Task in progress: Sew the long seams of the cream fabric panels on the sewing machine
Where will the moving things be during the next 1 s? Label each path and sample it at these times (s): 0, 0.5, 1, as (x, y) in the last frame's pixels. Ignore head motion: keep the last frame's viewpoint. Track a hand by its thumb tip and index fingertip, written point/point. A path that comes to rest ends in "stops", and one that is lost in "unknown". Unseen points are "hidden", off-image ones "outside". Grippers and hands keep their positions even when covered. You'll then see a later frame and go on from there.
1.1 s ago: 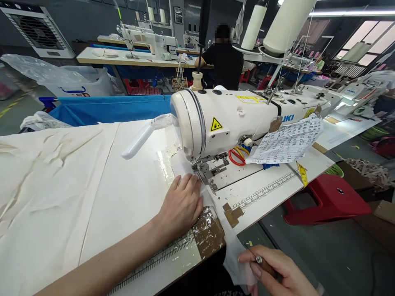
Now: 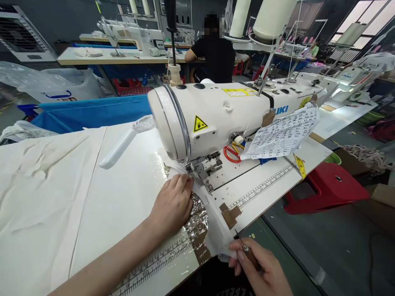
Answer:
sheer cream fabric panel: (211, 215) (208, 215) (201, 209)
wooden-handled awl: (250, 254) (243, 253) (232, 240)
right hand: (239, 249)/(228, 250) (232, 247)/(221, 246) (223, 237)/(211, 237)

